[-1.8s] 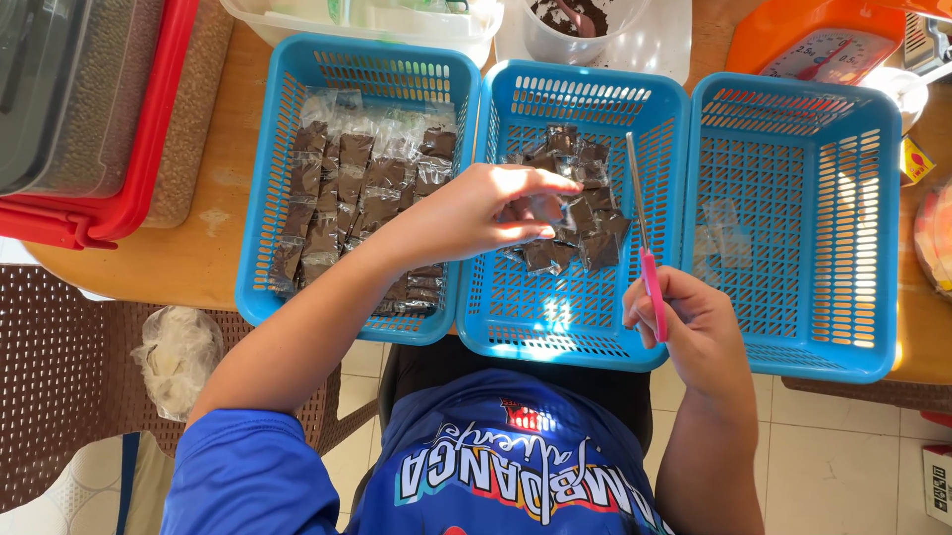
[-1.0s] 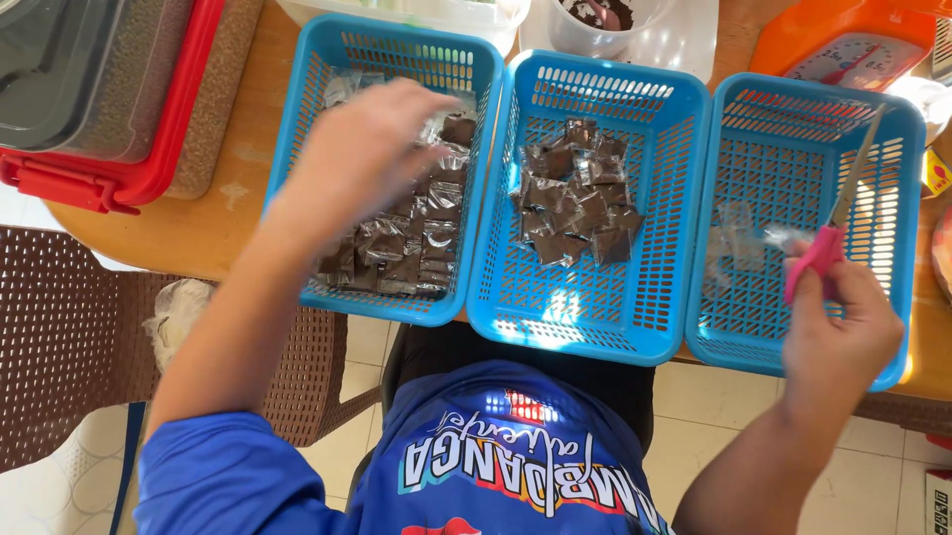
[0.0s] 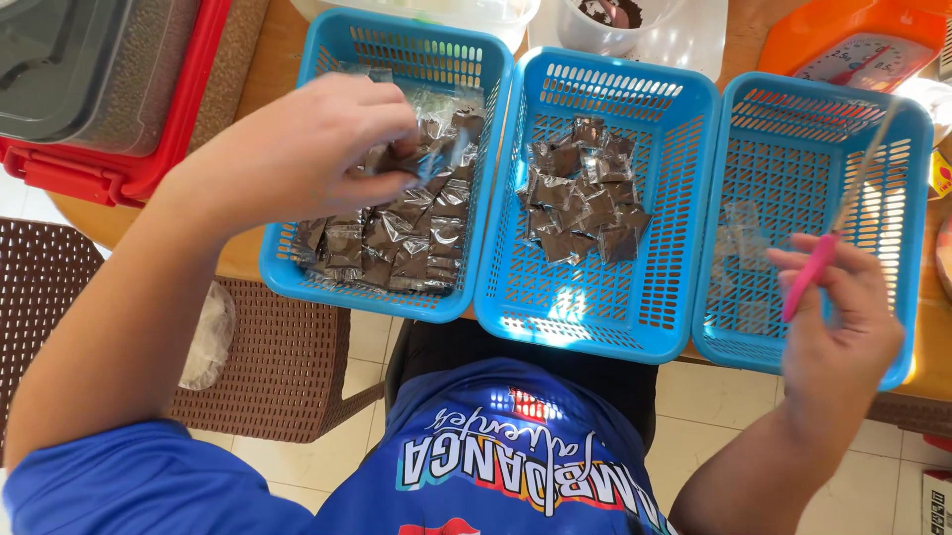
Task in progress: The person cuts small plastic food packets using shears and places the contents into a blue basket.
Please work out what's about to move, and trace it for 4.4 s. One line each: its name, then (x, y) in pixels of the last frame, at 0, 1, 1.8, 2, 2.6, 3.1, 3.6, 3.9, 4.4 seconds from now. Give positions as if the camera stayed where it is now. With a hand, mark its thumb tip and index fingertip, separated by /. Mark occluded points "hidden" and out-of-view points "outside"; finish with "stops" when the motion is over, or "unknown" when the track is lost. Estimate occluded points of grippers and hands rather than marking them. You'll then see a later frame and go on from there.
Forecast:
pink-handled scissors: (833, 232) (734, 197) (703, 221) (646, 256) (609, 258) stops
strip of brown powder packets: (428, 155) (596, 218) (608, 160) (599, 144) (584, 166) (585, 171) stops
left hand: (407, 185)/(391, 168) (560, 258)/(594, 218) (586, 181)/(607, 155) (583, 171)/(605, 129) (569, 198)/(598, 152) (572, 202)/(599, 158) stops
right hand: (792, 263)/(783, 248) (688, 248)/(647, 221) (657, 295)/(643, 274) (637, 340)/(617, 300) (603, 321)/(616, 331) (600, 318)/(625, 336) (603, 315)/(625, 334) (606, 314)/(626, 335) (608, 311)/(635, 339)

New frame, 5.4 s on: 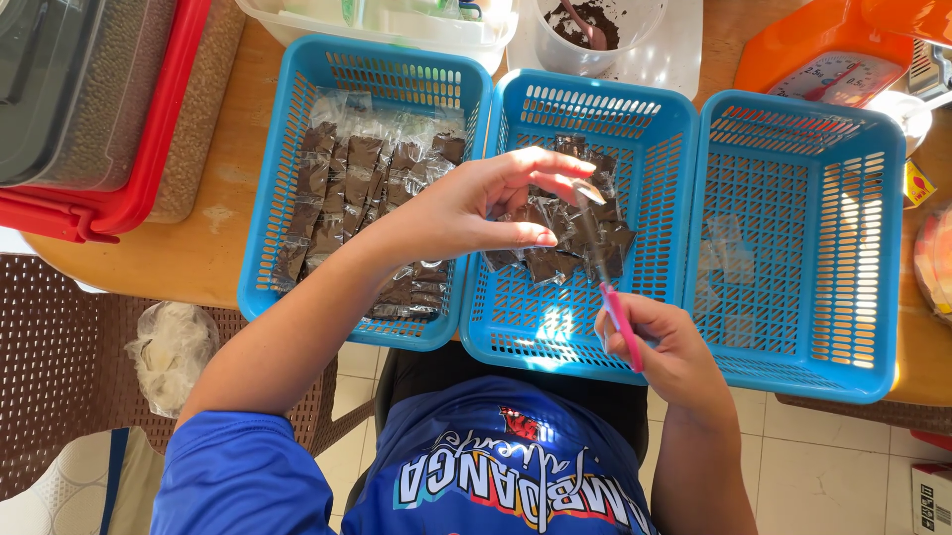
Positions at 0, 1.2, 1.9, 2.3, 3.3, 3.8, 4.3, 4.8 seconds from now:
pink-handled scissors: (602, 276) (678, 229) (587, 279) (587, 278) (589, 282) (618, 266) (671, 229) (698, 222)
strip of brown powder packets: (547, 205) (567, 201) (560, 190) (561, 195) (564, 211) (547, 216) (560, 241) (575, 232)
left hand: (556, 243)/(590, 168) (553, 229)/(578, 188) (547, 221)/(572, 179) (547, 227)/(572, 184) (550, 239)/(577, 195) (562, 236)/(586, 152) (568, 279)/(595, 191) (559, 251)/(577, 230)
right hand: (599, 334)/(612, 358) (644, 287)/(622, 277) (588, 342)/(598, 353) (586, 340)/(602, 357) (585, 331)/(612, 359) (609, 328)/(597, 336) (629, 285)/(604, 253) (650, 274)/(628, 242)

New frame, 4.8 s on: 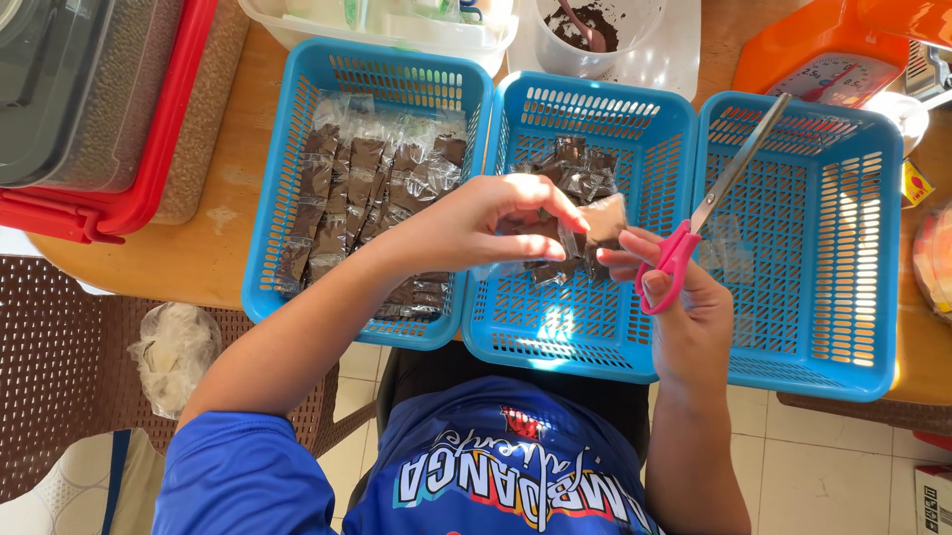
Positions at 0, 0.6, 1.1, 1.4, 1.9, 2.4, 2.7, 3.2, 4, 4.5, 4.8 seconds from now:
pink-handled scissors: (696, 220) (582, 276) (586, 274) (584, 273) (587, 275) (586, 274) (592, 272) (631, 230) (671, 219) (597, 269) (583, 274)
strip of brown powder packets: (574, 230) (560, 168) (564, 184) (564, 186) (566, 186) (566, 194) (551, 194) (553, 239) (578, 237) (563, 169) (567, 180)
left hand: (558, 249)/(576, 228) (543, 199)/(564, 155) (547, 211)/(571, 171) (550, 213)/(574, 171) (550, 216)/(575, 173) (553, 221)/(575, 179) (551, 212)/(572, 165) (558, 261)/(594, 191) (559, 260)/(573, 245) (544, 208)/(561, 171) (546, 223)/(563, 186)
right hand: (648, 272)/(627, 241) (583, 348)/(578, 335) (583, 338)/(589, 344) (581, 332)/(594, 347) (583, 320)/(601, 347) (583, 317)/(603, 347) (588, 319)/(606, 348) (601, 282)/(581, 273) (632, 276)/(611, 253) (589, 350)/(583, 325) (577, 344)/(588, 345)

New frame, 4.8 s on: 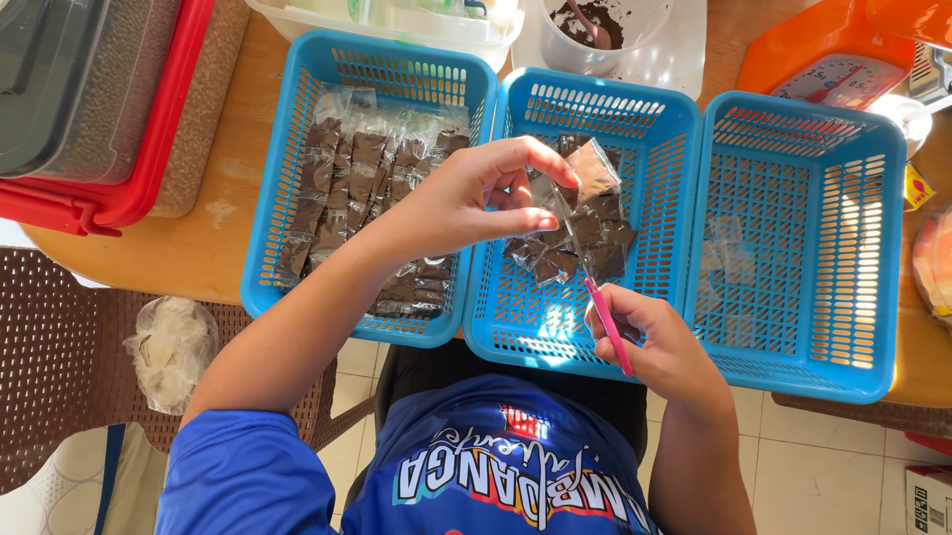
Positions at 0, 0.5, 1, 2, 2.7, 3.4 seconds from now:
pink-handled scissors: (588, 273) (587, 275) (587, 277) (658, 239) (639, 241) (758, 259)
strip of brown powder packets: (574, 178) (576, 187) (577, 191) (559, 227) (582, 257) (729, 268)
left hand: (553, 221)/(570, 184) (553, 231)/(575, 188) (555, 232)/(577, 189) (551, 251)/(580, 215) (576, 286)/(615, 201) (297, 205)/(313, 191)
right hand: (581, 343)/(591, 344) (581, 337)/(601, 350) (586, 330)/(607, 351) (628, 295)/(609, 286) (614, 294)/(599, 280) (753, 299)/(754, 307)

